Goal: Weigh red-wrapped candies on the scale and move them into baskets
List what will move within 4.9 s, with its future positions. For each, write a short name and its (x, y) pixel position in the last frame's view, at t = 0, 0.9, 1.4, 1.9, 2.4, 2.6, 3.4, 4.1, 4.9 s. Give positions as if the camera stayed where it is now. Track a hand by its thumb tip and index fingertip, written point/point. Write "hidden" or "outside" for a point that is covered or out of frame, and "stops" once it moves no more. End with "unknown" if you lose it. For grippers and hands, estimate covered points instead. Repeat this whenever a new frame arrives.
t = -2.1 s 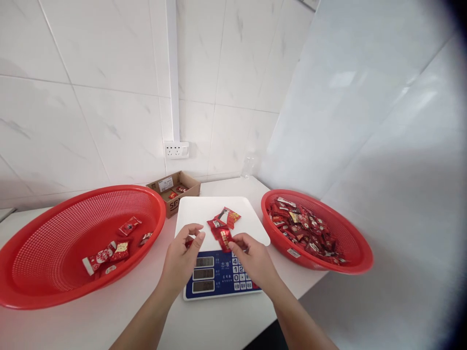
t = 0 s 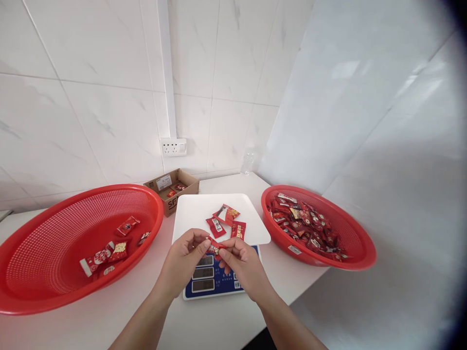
small red candy: (214, 247) (215, 232) stops
red candy packet with white print: hidden hidden hidden hidden (292, 210) (280, 208) (183, 222) (185, 224) hidden
dark red candy: hidden hidden hidden hidden (310, 207) (301, 205) (232, 235) stops
left hand: (210, 240)/(210, 238) (198, 232)/(197, 230) (196, 230)/(192, 227) (200, 233)/(195, 230) (201, 233)/(197, 230) (202, 234)/(199, 232) (188, 226)/(183, 218) (188, 227)/(183, 218) (240, 260)/(241, 242)
right hand: (218, 248)/(218, 250) (217, 241)/(211, 237) (271, 216)/(265, 209) (293, 229)/(287, 228) (298, 210)/(297, 210) (287, 207)/(290, 209) (246, 228)/(233, 211) (246, 246)/(239, 239) (305, 236)/(312, 218)

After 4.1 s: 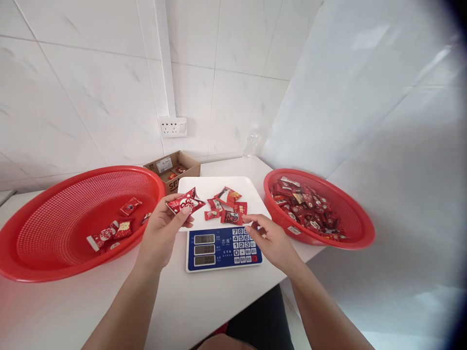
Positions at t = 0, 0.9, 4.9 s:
red candy packet with gold lettering: (240, 208) (240, 208) (224, 195)
left hand: (189, 206)/(183, 197) (241, 238)/(242, 222) (157, 267)/(164, 245)
right hand: (247, 225)/(240, 218) (307, 217)/(315, 199) (221, 203)/(224, 190)

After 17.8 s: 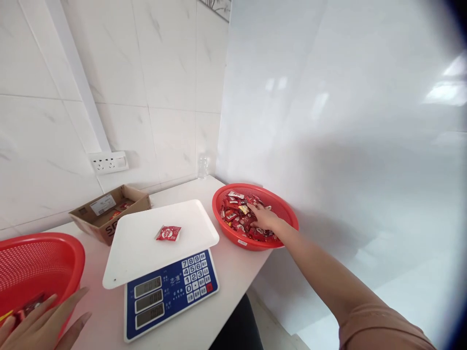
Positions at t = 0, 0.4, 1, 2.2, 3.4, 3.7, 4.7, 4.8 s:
maroon candy packet: hidden (256, 204) (169, 260) (139, 256) stops
small dark red and black candy: hidden hidden hidden (253, 209) (188, 237) stops
small red and yellow candy: hidden hidden hidden hidden (144, 284) (150, 261) (153, 254) (153, 254)
red candy with white markings: hidden hidden hidden hidden hidden hidden (249, 212) (240, 208)
right hand: (253, 224)/(248, 204) (252, 205)/(252, 206) (191, 248)/(192, 245) (255, 211)/(250, 208) (161, 269)/(153, 260) (172, 248)/(164, 243) (247, 213)/(247, 215) (237, 209)/(234, 209)

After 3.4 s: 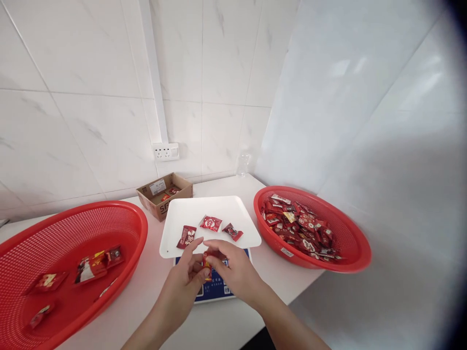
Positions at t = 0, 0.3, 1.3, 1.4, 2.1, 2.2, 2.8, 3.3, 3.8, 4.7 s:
small dark red and black candy: (232, 231) (232, 231) (232, 231) (232, 231) (231, 232) (231, 232) (224, 232) stops
small red and yellow candy: (207, 264) (209, 244) (211, 239) stops
red candy with white markings: hidden hidden (301, 219) (292, 213) (196, 235) (196, 235) (197, 226) (197, 224) (198, 224) (201, 230)
left hand: (208, 264)/(202, 240) (194, 255)/(186, 234) (179, 268)/(175, 249) (181, 267)/(178, 249) (181, 270)/(184, 251) (195, 269)/(198, 250) (216, 257)/(214, 235) (217, 257)/(215, 236) (221, 261)/(217, 243) (204, 252)/(206, 240)
right hand: (210, 254)/(203, 244) (218, 237)/(211, 230) (299, 220)/(297, 223) (288, 214)/(283, 213) (230, 239)/(226, 226) (234, 242)/(229, 230) (225, 244)/(220, 232) (223, 244)/(218, 232) (224, 242)/(217, 227) (220, 244)/(214, 234)

